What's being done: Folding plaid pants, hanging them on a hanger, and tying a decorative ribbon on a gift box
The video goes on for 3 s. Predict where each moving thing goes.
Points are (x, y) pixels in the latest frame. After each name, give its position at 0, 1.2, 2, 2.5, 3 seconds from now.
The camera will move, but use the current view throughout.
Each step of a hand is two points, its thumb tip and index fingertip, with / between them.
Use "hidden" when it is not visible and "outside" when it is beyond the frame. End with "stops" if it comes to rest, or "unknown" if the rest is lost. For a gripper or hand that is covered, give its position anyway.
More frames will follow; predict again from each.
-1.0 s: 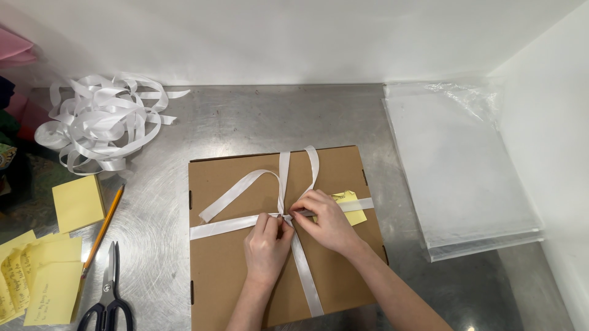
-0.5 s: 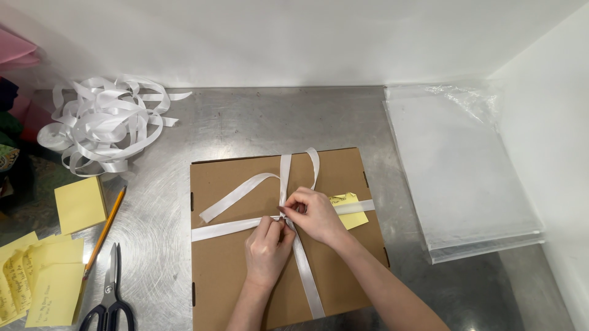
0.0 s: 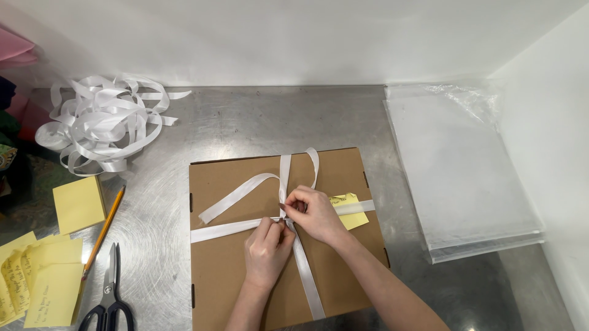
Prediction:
left hand: (275, 225)/(276, 240) (280, 227)/(273, 225) (280, 230)/(276, 223) (282, 228)/(279, 223) (279, 223)/(277, 232)
right hand: (285, 207)/(288, 212) (288, 223)/(294, 223) (294, 226)/(293, 222) (293, 225)/(294, 221) (293, 220)/(296, 222)

